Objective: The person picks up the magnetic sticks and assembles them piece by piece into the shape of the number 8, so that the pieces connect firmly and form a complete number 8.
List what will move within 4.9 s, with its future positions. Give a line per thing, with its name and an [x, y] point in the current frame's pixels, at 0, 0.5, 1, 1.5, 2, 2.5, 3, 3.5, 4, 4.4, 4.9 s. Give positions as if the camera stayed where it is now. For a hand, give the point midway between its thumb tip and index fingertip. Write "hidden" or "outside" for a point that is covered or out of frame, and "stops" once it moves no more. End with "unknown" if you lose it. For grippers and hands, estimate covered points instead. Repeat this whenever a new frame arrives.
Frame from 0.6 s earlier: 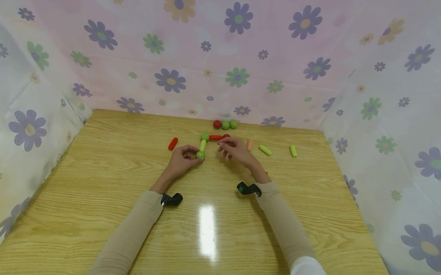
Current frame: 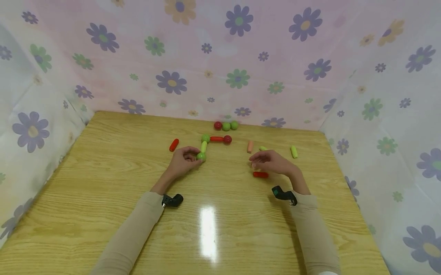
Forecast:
red magnetic stick: [260, 175] [260, 173] [253, 165] [234, 164] [219, 160] [215, 156] stops
right hand: [256, 163] [265, 175] [258, 167] [239, 164] [225, 161] [223, 158] [222, 158] [222, 158] [223, 159] [224, 158] [232, 147]

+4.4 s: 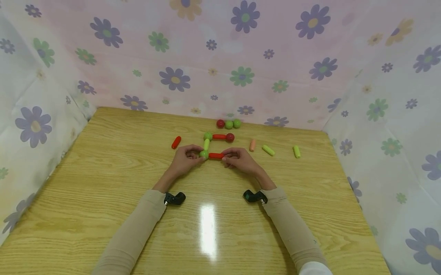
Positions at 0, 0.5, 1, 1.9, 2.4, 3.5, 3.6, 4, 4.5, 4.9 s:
green magnetic ball: [237, 123] [237, 123] [237, 123] [236, 125] [242, 125] [246, 128] [245, 129] [238, 138] [234, 149] [230, 155]
right hand: [227, 157] [235, 145] [243, 126] [242, 124] [246, 124] [249, 127] [249, 128] [242, 137] [240, 149] [235, 154]

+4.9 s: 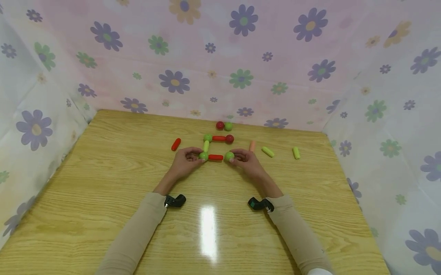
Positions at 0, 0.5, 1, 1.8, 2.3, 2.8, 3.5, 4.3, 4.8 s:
right hand: [235, 156] [234, 157] [233, 158] [234, 157] [241, 151] [260, 143] [256, 143] [252, 150] [257, 149]

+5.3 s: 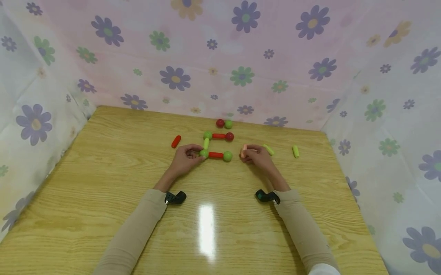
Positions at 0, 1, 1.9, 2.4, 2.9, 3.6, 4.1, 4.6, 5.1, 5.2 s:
pink magnetic stick: [244, 150] [233, 144] [230, 145] stops
left hand: [208, 155] [208, 154] [208, 154] [208, 154] [208, 154] [209, 154] [206, 153] [192, 154] [177, 142] [180, 141]
right hand: [248, 149] [238, 141] [234, 143] stops

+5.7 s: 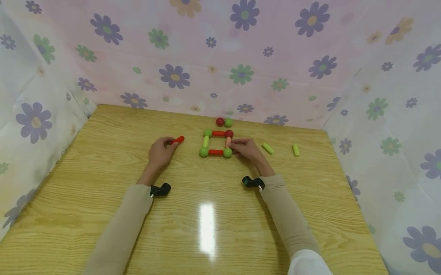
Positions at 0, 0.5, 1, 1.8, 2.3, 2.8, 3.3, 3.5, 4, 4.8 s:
red magnetic stick: [178, 141] [183, 150] [193, 157] [200, 163] [201, 161] [202, 162] [202, 162] [202, 162] [205, 162] [209, 163]
left hand: [180, 141] [186, 150] [195, 156] [204, 161] [207, 160] [207, 159] [205, 160] [202, 161] [191, 159] [201, 137]

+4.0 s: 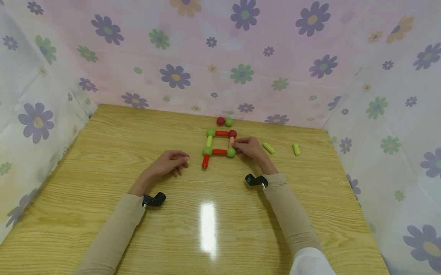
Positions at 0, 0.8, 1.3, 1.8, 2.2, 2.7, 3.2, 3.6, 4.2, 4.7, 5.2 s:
red magnetic ball: [220, 121] [220, 121] [220, 121] [220, 121] [221, 121] [219, 122] [204, 122] [204, 129] [198, 141] [202, 166] [206, 170]
left hand: [192, 158] [202, 137] [208, 126] [218, 118] [225, 116] [226, 122] [212, 120] [209, 125] [204, 141] [208, 169] [211, 173]

